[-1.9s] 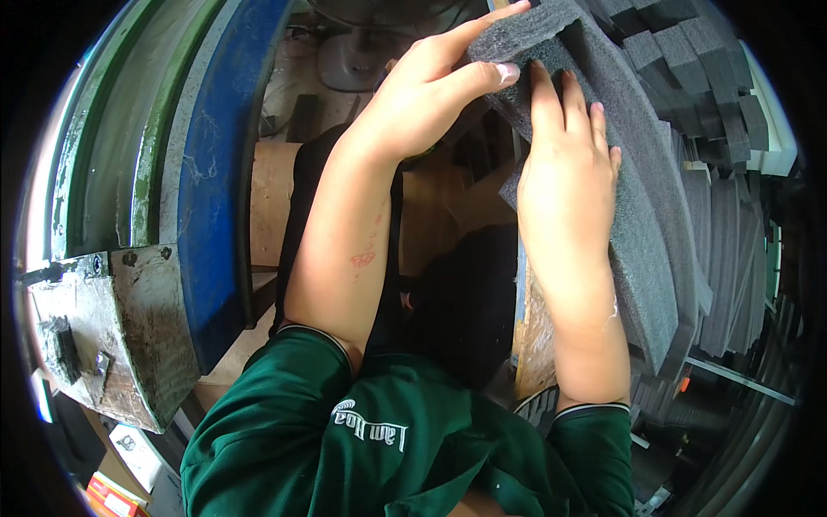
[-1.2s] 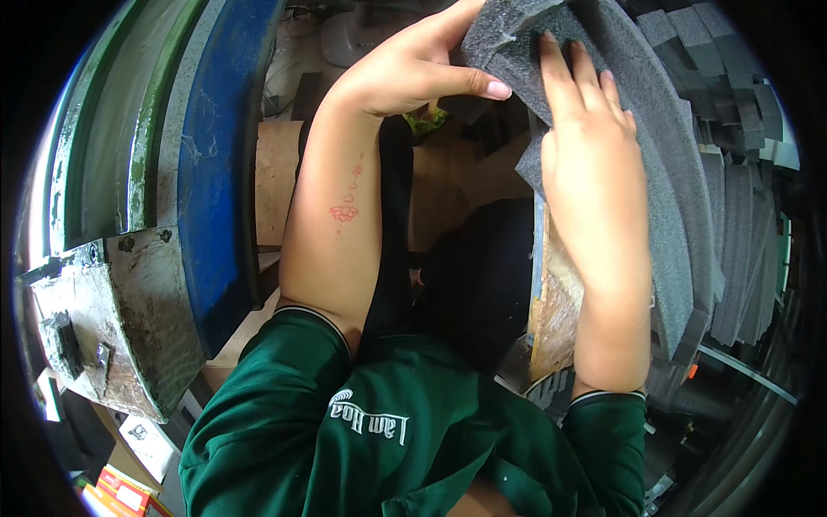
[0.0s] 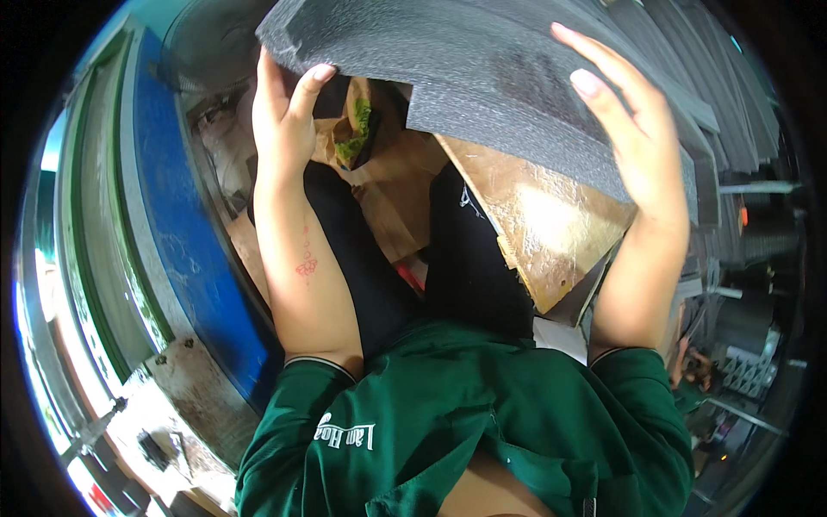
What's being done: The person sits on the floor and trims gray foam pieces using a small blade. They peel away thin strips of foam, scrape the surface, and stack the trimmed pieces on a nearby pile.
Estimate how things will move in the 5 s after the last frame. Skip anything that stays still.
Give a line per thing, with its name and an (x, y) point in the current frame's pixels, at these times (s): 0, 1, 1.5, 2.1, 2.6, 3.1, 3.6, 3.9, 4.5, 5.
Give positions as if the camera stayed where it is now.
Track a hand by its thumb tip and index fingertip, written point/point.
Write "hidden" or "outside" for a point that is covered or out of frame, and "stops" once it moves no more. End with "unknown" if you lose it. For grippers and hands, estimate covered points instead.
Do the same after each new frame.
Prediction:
long gray foam tray with raised edges: (498, 71) (517, 32) (592, 85) (607, 110) (619, 117) stops
left hand: (330, 67)/(289, 33) (485, 84)/(413, 0) (447, 55)/outside (426, 52)/outside (498, 71)/(489, 29) (404, 64)/(404, 42) (411, 87)/(408, 46) (537, 159)/(533, 90) (619, 245)/(608, 145) (606, 282)/(650, 234)
right hand: (529, 74)/(520, 21) (551, 122)/(559, 95) (532, 116)/(544, 87) (585, 145)/(619, 116) (592, 153)/(626, 133) (609, 151)/(632, 133) (611, 156)/(633, 138) (613, 158)/(632, 140) (626, 276)/(636, 266) (615, 300)/(634, 286)

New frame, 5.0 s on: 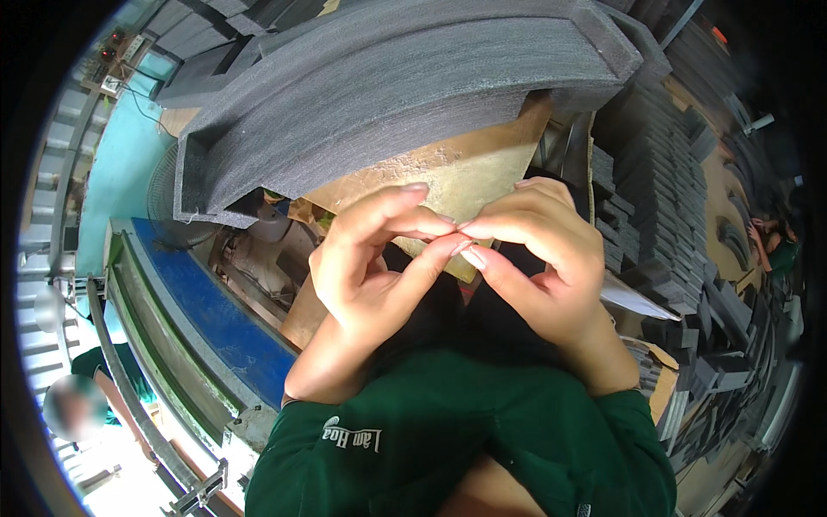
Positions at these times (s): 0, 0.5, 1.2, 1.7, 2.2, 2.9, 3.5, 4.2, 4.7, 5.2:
left hand: (452, 241)/(411, 185) (445, 229)/(425, 195) (450, 235)/(444, 230) (455, 248)/(442, 243) (445, 238)/(431, 232) (448, 241)/(433, 231) (458, 243)/(446, 235) (463, 215)/(452, 209) (465, 207)/(455, 199) (438, 179)/(431, 176)
right hand: (474, 252)/(473, 229) (467, 232)/(461, 223) (468, 241)/(461, 229) (465, 254)/(471, 242) (475, 248)/(468, 233) (474, 248)/(465, 234) (481, 250)/(479, 235) (474, 214)/(474, 208) (477, 210)/(472, 203) (502, 196)/(489, 190)

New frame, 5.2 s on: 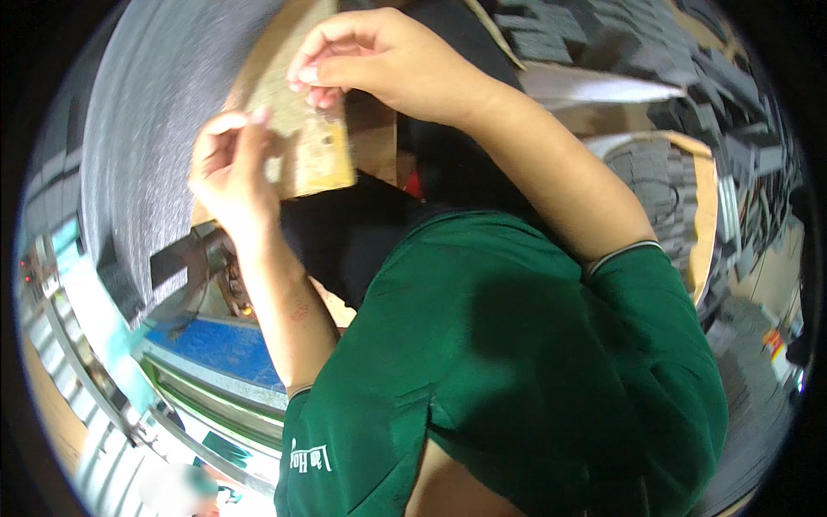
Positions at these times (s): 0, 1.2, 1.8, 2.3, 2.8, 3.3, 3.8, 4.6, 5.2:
left hand: (258, 114)/(249, 119) (212, 113)/(220, 120) (203, 124)/(216, 124) (211, 125)/(223, 126) (217, 122)/(227, 125) (232, 118)/(241, 121) (293, 118)/(283, 115) (327, 129)/(309, 130) (318, 131)/(295, 130)
right hand: (307, 73)/(297, 80) (436, 125)/(435, 120) (407, 152)/(408, 147) (398, 158)/(399, 153) (384, 168)/(386, 163) (394, 164)/(397, 159) (406, 119)/(401, 115) (343, 122)/(330, 118) (315, 124)/(310, 122)

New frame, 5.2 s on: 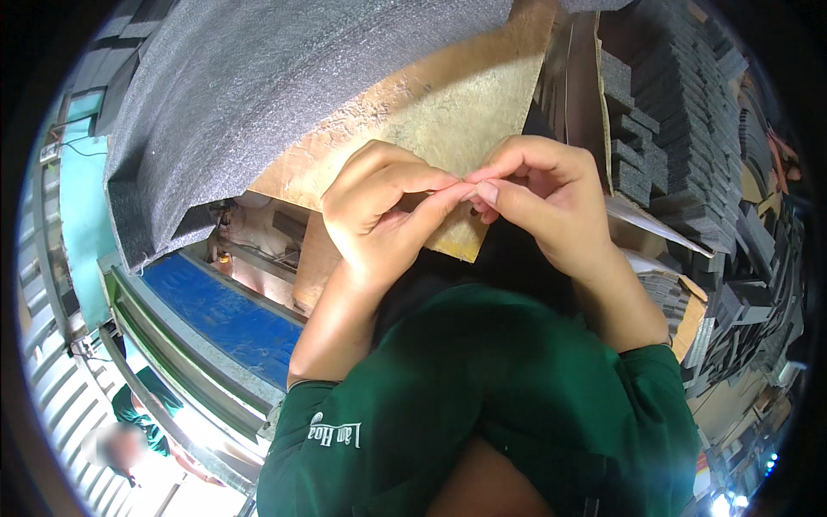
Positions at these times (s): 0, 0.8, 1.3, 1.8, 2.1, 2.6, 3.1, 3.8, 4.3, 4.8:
left hand: (462, 188)/(448, 179) (455, 192)/(447, 187) (456, 198)/(447, 193) (503, 260)/(495, 220) (504, 265)/(498, 237) (458, 231)/(455, 226) (516, 290)/(519, 269) (521, 249)/(531, 241) (322, 169)/(301, 134) (434, 221)/(442, 200)
right hand: (477, 192)/(469, 184) (483, 199)/(468, 190) (477, 196)/(464, 188) (499, 228)/(489, 211) (499, 244)/(497, 230) (480, 240)/(483, 227) (420, 297)/(401, 274) (425, 278)/(390, 238) (424, 266)/(405, 237) (432, 268)/(415, 246)

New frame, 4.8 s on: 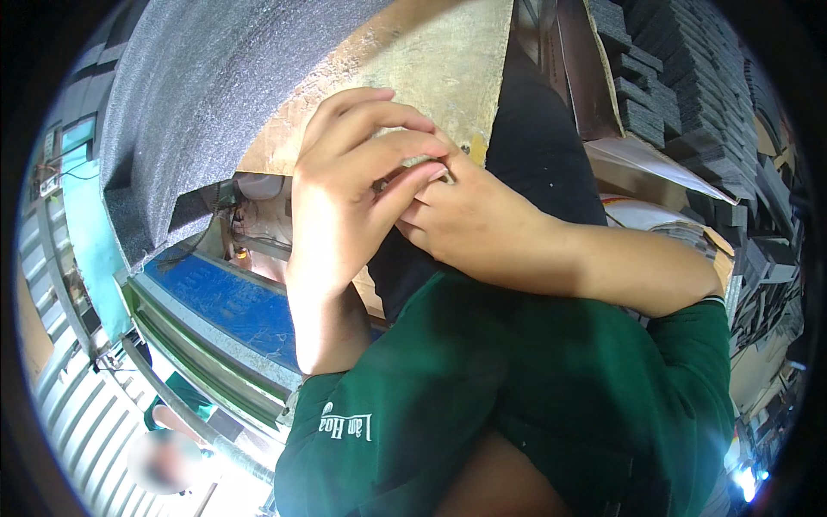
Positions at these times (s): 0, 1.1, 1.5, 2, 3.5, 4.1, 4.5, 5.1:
left hand: (425, 171)/(429, 145) (325, 154)/(323, 138) (399, 207)/(365, 198) (432, 236)/(379, 236) (440, 232)/(393, 222) (441, 241)/(390, 222) (362, 341)/(367, 264) (326, 309)/(319, 251)
right hand: (435, 226)/(415, 205) (594, 94)/(478, 70) (523, 142)/(474, 151) (449, 243)/(428, 227) (462, 239)/(448, 218) (452, 244)/(442, 221) (453, 318)/(447, 294) (431, 272)/(415, 234)

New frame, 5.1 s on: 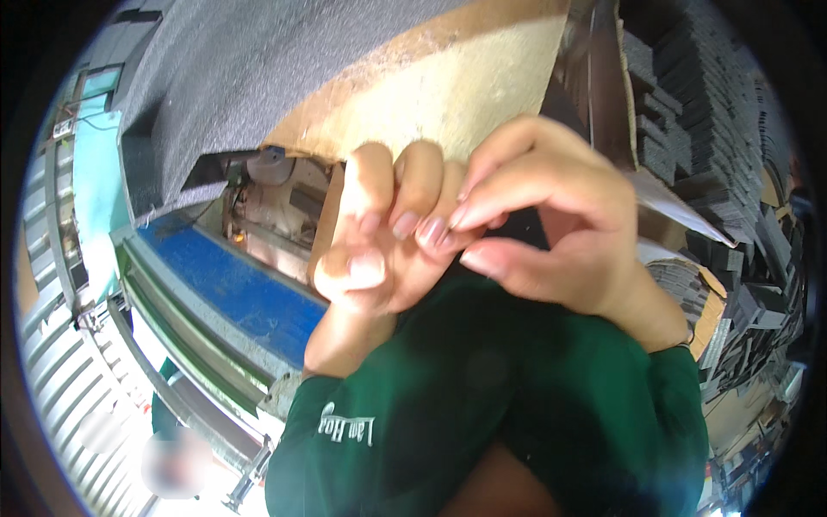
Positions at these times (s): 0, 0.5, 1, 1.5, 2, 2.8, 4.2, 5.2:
long gray foam tray with raised edges: (284, 39) (284, 39) (284, 39) outside outside outside outside (221, 50)
left hand: (359, 282)/(357, 226) (461, 306)/(442, 263) (302, 182)/(299, 184) (229, 58)/(185, 66) (242, 38)/(174, 95) (174, 97)/(171, 103) (201, 164)/(182, 159) (169, 206)/(131, 240)
right hand: (466, 262)/(461, 222) (462, 272)/(470, 247) (559, 158)/(546, 163) unknown

